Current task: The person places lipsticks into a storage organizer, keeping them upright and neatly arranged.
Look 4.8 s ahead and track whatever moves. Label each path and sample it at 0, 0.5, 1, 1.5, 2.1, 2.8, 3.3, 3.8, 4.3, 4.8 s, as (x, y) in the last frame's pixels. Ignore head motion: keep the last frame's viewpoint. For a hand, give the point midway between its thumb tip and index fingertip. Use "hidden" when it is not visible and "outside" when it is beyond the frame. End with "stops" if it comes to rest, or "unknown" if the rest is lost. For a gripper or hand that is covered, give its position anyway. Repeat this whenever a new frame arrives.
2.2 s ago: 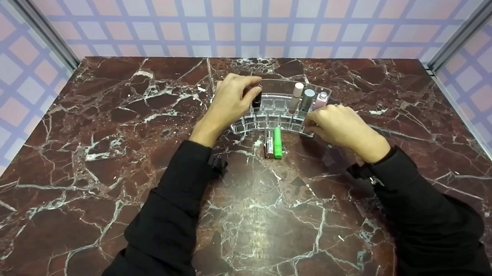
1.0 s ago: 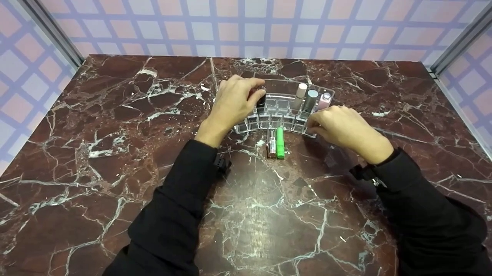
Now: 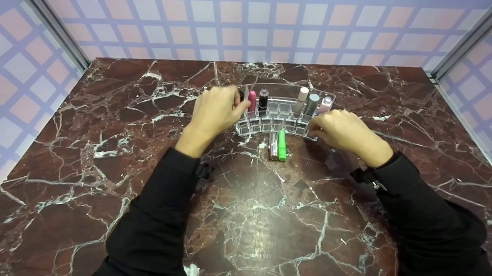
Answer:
green lipstick: (281, 146) (281, 146) (281, 146) (281, 146) (281, 146) (281, 146) (289, 147) (290, 147) stops
left hand: (240, 103) (234, 121) stops
right hand: (309, 131) (308, 132) (308, 132) (308, 131) (298, 129) (282, 135) (284, 137) (282, 137) (286, 138) (289, 138)

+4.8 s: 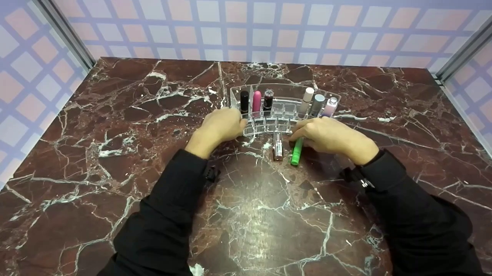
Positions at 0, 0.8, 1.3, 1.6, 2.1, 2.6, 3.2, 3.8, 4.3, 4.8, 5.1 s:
green lipstick: (297, 150) (296, 147) (290, 134) (288, 127) (286, 125) (286, 122) (287, 115) (288, 118) (290, 123) (292, 125) (293, 126)
left hand: (239, 123) (238, 121) (240, 121) (259, 122) (271, 130) (269, 127) (268, 122) (272, 136) (279, 142) (283, 145) (285, 146)
right hand: (294, 138) (298, 140) (295, 131) (294, 124) (292, 123) (293, 120) (294, 112) stops

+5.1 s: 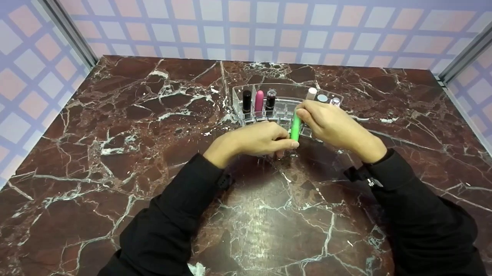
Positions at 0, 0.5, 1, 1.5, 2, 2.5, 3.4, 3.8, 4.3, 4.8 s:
green lipstick: (295, 126) (296, 129) (297, 130) (296, 126) (294, 110) (296, 102) (296, 99) (295, 100) (295, 102) (294, 105)
left hand: (287, 146) (289, 148) (290, 148) (292, 141) (286, 129) (274, 119) (241, 120) stops
right hand: (295, 111) (295, 112) (294, 113) (292, 106) (289, 90) (295, 80) (292, 85) (292, 88) stops

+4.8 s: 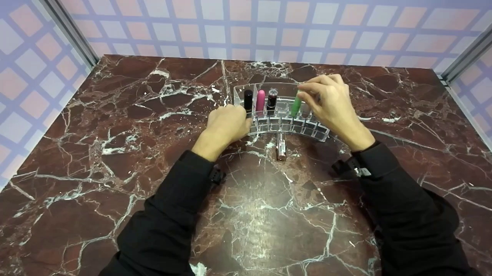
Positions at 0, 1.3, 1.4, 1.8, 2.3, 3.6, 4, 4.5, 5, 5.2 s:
left hand: (242, 120) (242, 120) (242, 121) (243, 120) (242, 121) (243, 121) (242, 121) (246, 118) (262, 120) (264, 123)
right hand: (295, 90) (321, 75) (327, 76) (334, 91) (328, 125) (323, 134) stops

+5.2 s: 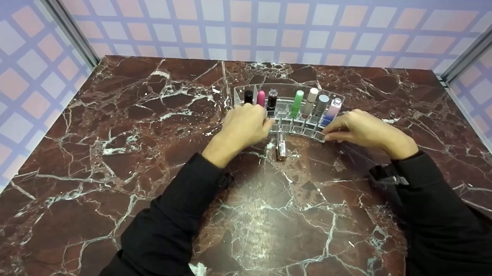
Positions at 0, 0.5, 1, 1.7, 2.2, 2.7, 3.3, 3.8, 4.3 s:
metallic silver and brown lipstick: (281, 146) (281, 146) (282, 150) (276, 152) (275, 151) (274, 151) (277, 149) (283, 143) (288, 138)
left hand: (264, 123) (276, 132) (281, 134) (275, 136) (271, 133) (269, 136) (275, 128) (281, 122) (282, 119)

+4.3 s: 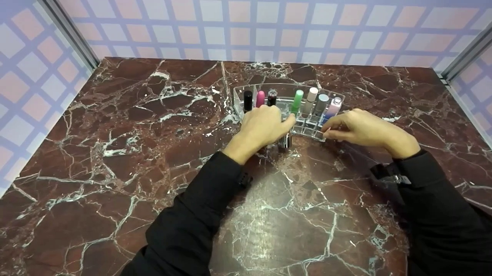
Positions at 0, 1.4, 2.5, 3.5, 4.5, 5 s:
metallic silver and brown lipstick: (288, 138) (309, 127) (303, 130) (301, 130) (292, 96) (286, 94)
left hand: (282, 119) (303, 116) (306, 111) (308, 107) (294, 88) (285, 86)
right hand: (320, 132) (312, 137) (306, 142) (303, 143) (306, 135) (306, 136)

